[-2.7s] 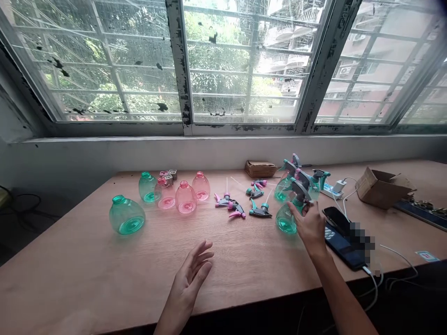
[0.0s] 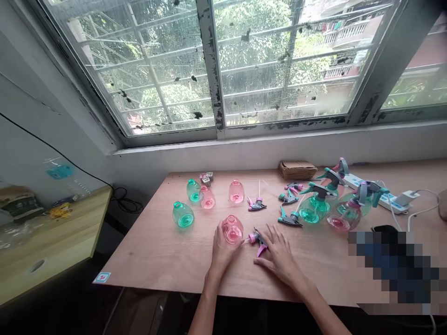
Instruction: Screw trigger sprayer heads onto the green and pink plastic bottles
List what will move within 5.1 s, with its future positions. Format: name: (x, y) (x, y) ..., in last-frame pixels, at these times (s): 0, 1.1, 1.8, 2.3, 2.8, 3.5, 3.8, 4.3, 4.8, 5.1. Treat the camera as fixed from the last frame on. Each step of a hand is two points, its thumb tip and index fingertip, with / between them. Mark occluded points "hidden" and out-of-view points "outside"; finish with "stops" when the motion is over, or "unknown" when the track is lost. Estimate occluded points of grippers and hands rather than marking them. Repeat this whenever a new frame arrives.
pink plastic bottle: (233, 230) (235, 237) (240, 243) (241, 245) (242, 245) (243, 249) stops
pink and gray trigger sprayer head: (260, 241) (289, 237) (275, 243) (271, 265) (271, 266) (275, 267) (275, 272) (274, 267) stops
left hand: (241, 236)/(225, 219) (229, 236)/(224, 227) (231, 240)/(228, 229) (234, 244)/(229, 227) (240, 248)/(231, 227) (246, 266)/(231, 232) (245, 267)/(231, 234) (245, 265)/(231, 232) (238, 259)/(230, 232) (239, 261)/(228, 232)
right hand: (257, 257)/(258, 232) (284, 238)/(290, 228) (284, 242)/(277, 233) (262, 257)/(262, 254) (260, 257)/(261, 256) (264, 259)/(264, 258) (265, 261)/(265, 259) (264, 256)/(264, 256) (261, 258)/(261, 258) (259, 261)/(260, 259)

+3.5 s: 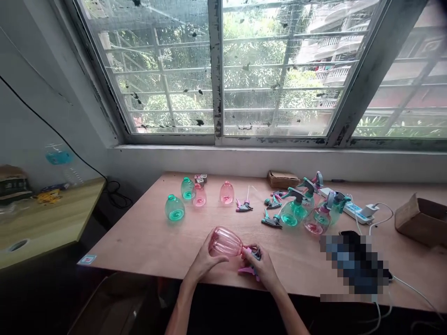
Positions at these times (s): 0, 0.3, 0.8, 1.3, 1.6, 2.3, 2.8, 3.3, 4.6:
left hand: (227, 258)/(217, 228) (226, 258)/(217, 229) (226, 256)/(218, 228) (220, 250)/(216, 229) (221, 253)/(214, 228) (222, 250)/(216, 228) stops

